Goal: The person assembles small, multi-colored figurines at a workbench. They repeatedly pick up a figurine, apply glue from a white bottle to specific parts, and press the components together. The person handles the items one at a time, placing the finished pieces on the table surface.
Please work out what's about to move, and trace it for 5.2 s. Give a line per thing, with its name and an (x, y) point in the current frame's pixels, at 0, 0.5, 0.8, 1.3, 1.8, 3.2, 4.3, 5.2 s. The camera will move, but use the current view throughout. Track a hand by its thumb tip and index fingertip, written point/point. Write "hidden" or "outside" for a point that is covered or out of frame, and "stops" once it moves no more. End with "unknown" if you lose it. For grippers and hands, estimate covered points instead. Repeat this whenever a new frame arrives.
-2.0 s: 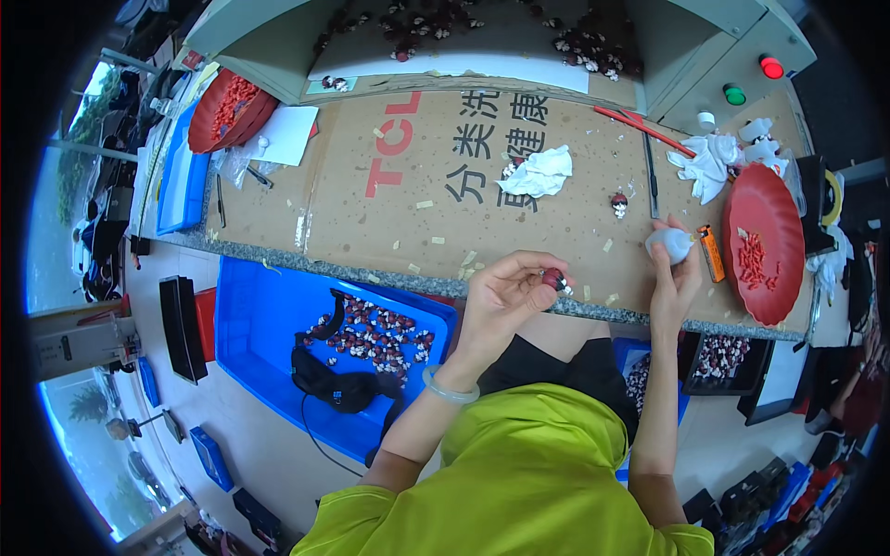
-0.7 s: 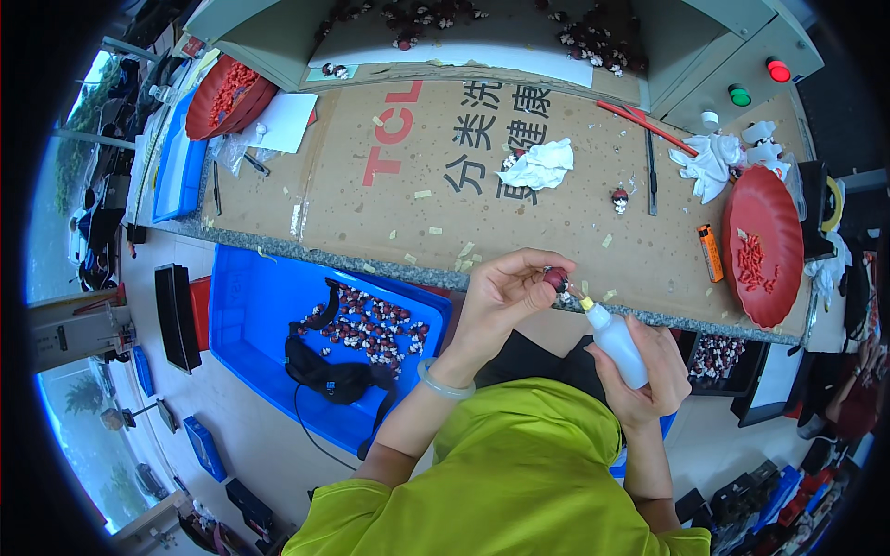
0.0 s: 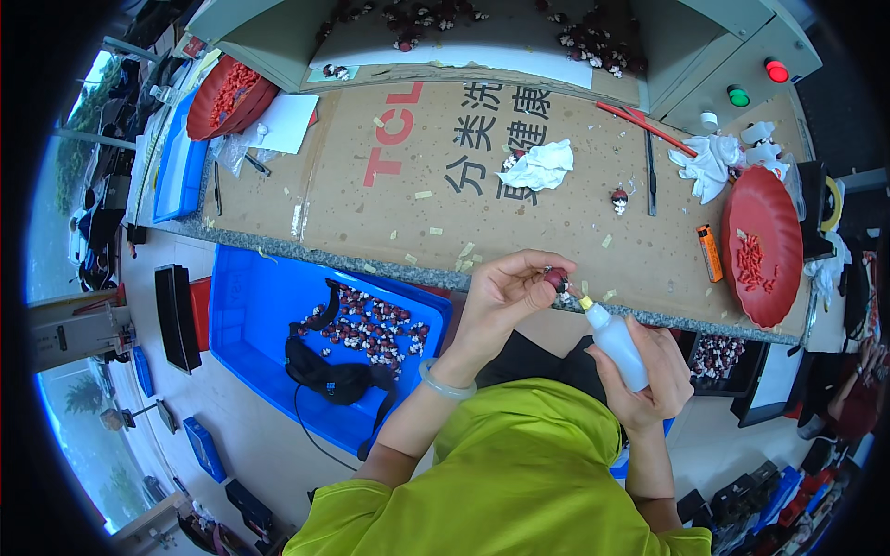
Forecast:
white glue bottle with yellow nozzle: (617, 347) (621, 346) (621, 345) (622, 346) (622, 346) (666, 254) stops
small maroon and white figurine: (558, 282) (560, 284) (560, 284) (561, 285) (559, 284) (551, 307) (545, 304) (545, 301)
left hand: (556, 290)/(566, 262) (557, 290)/(567, 264) (557, 290)/(569, 266) (558, 292)/(569, 267) (557, 290)/(569, 266) (562, 314)/(558, 305) (556, 308)/(555, 301) (553, 309)/(553, 298)
right hand: (594, 346)/(632, 315) (601, 347)/(636, 314) (602, 347)/(637, 314) (601, 348)/(637, 315) (600, 348)/(635, 315) (653, 267)/(698, 236) stops

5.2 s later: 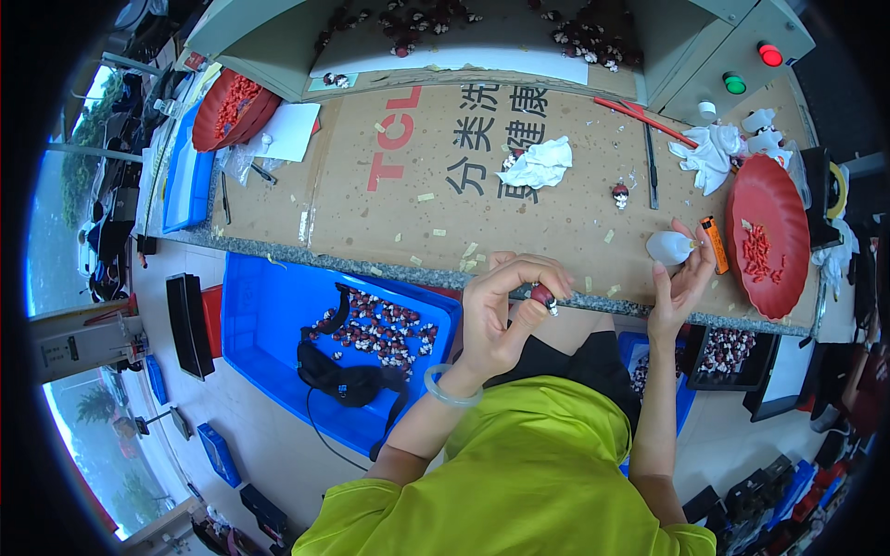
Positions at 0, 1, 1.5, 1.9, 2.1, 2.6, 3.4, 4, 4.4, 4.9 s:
small maroon and white figurine: (545, 297) (543, 299) (543, 301) (548, 293) (551, 289) (561, 290) (572, 310) stops
left hand: (553, 305)/(554, 295) (553, 311)/(555, 297) (547, 310)/(555, 299) (558, 303)/(559, 287) (565, 302)/(559, 279) (570, 301)/(573, 279) (578, 319)/(568, 285) (579, 317)/(570, 283) (576, 322)/(565, 283) (578, 332)/(566, 285)
right hand: (658, 261)/(702, 230) (658, 261)/(702, 230) (658, 260)/(701, 228) (657, 261)/(702, 229) (657, 261)/(702, 229) (699, 312)/(739, 287) (583, 317)/(577, 286) (581, 318)/(578, 291) stops

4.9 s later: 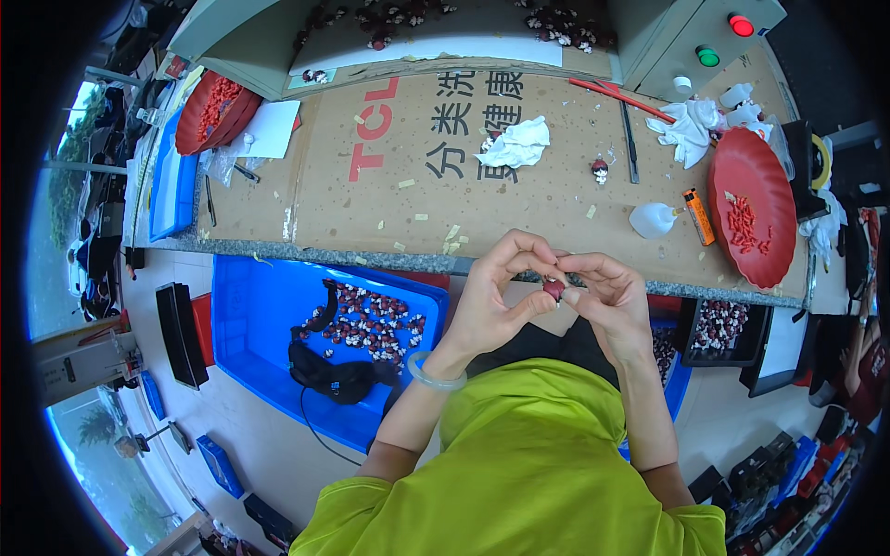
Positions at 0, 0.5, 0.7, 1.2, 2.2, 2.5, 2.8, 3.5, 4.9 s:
small maroon and white figurine: hidden hidden hidden hidden hidden hidden hidden (550, 249) (571, 259)
left hand: (565, 305)/(550, 259) (559, 297)/(544, 258) (554, 296)/(540, 257) (546, 303)/(533, 261) (394, 313)/(396, 317) (325, 239)/(329, 234) (440, 23)/(438, 9) (555, 270)/(555, 236) (569, 262)/(576, 243)
right hand: (565, 297)/(560, 261) (561, 294)/(557, 262) (556, 292)/(552, 260) (551, 294)/(543, 260) (604, 279)/(586, 259) (592, 289)/(576, 272) (589, 304)/(578, 286) (568, 257)/(573, 222) (641, 227)/(668, 200)

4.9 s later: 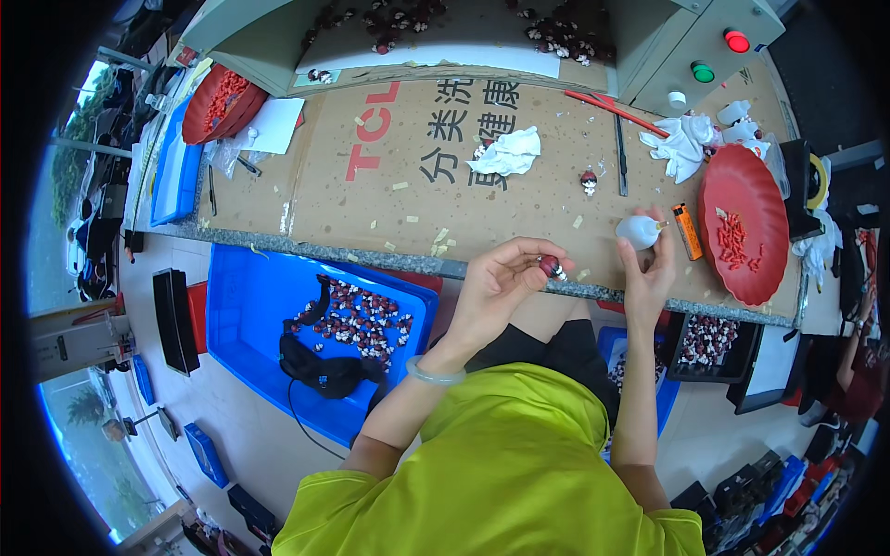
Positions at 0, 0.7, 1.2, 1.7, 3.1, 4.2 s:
white glue bottle with yellow nozzle: (638, 231) (608, 293) (594, 297) stops
small maroon and white figurine: (552, 267) (530, 253) (519, 249) (523, 254) hidden hidden
left hand: (549, 270)/(558, 251) (540, 264)/(542, 234) (527, 261)/(527, 236) (536, 265)/(531, 237) unknown
right hand: (627, 239)/(655, 214) (589, 305)/(624, 266) (573, 309)/(603, 280) (573, 310)/(603, 279) (585, 308)/(602, 277) (584, 308)/(602, 277)

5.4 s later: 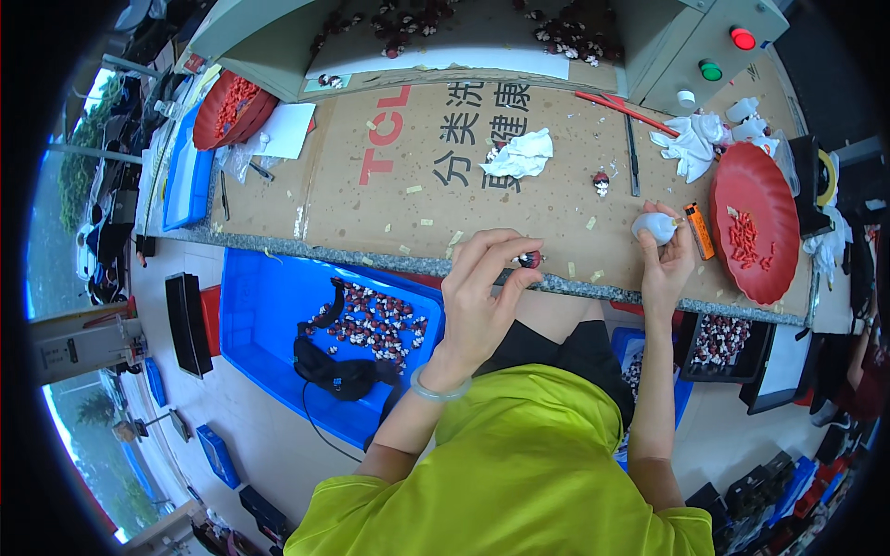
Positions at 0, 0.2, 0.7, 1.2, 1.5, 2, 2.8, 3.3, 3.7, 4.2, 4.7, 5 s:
small maroon and white figurine: (528, 259) (528, 260) (533, 278) (535, 281) (536, 281) (537, 282) (533, 278) (543, 283) (549, 288) stops
left hand: (529, 270)/(531, 243) (532, 271)/(530, 246) (538, 283)/(536, 268) (542, 286)/(537, 269) (543, 287)/(537, 270) (543, 287)/(537, 270) (539, 283)/(533, 267) (551, 290)/(543, 268) (550, 294)/(546, 274) stops
right hand: (641, 232)/(662, 206) (642, 238)/(682, 206) (686, 250)/(730, 235) (683, 250)/(725, 236) (682, 250)/(725, 237) (681, 250)/(724, 237) (684, 252)/(725, 239) (598, 296)/(603, 274) (557, 296)/(562, 280) stops

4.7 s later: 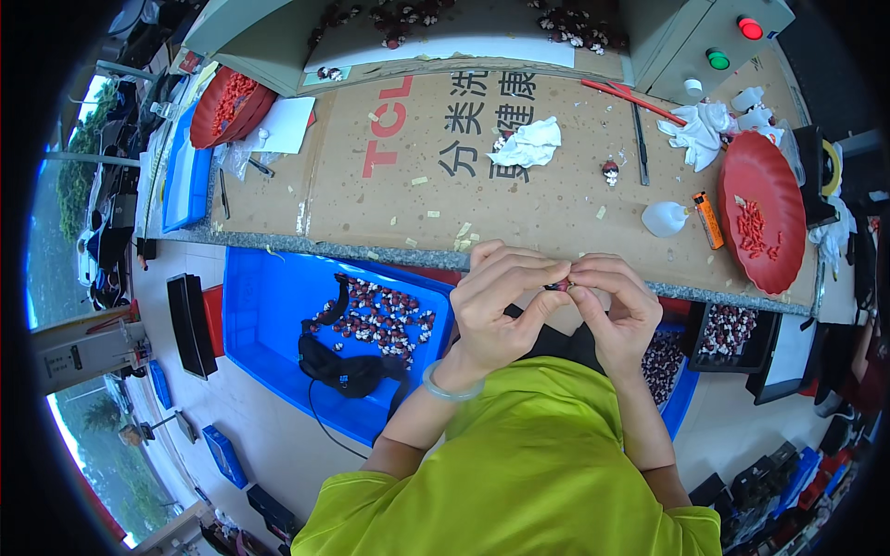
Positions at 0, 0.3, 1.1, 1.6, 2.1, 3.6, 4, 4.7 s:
small maroon and white figurine: (562, 285) (561, 284) (562, 282) (560, 286) (555, 293) (547, 273) (553, 274) (569, 294)
left hand: (567, 291)/(562, 270) (566, 291)/(563, 269) (564, 294)/(570, 273) (563, 299)/(570, 281) (564, 309)/(561, 286) (560, 291)/(557, 259) (566, 295)/(557, 261) (562, 284)/(584, 290)
right hand: (571, 291)/(575, 277) (571, 290)/(576, 277) (581, 283)/(566, 248) (573, 288)/(560, 259) (570, 295)/(555, 266) (575, 275)/(566, 252) (573, 282)/(571, 262) (584, 272)/(577, 255)

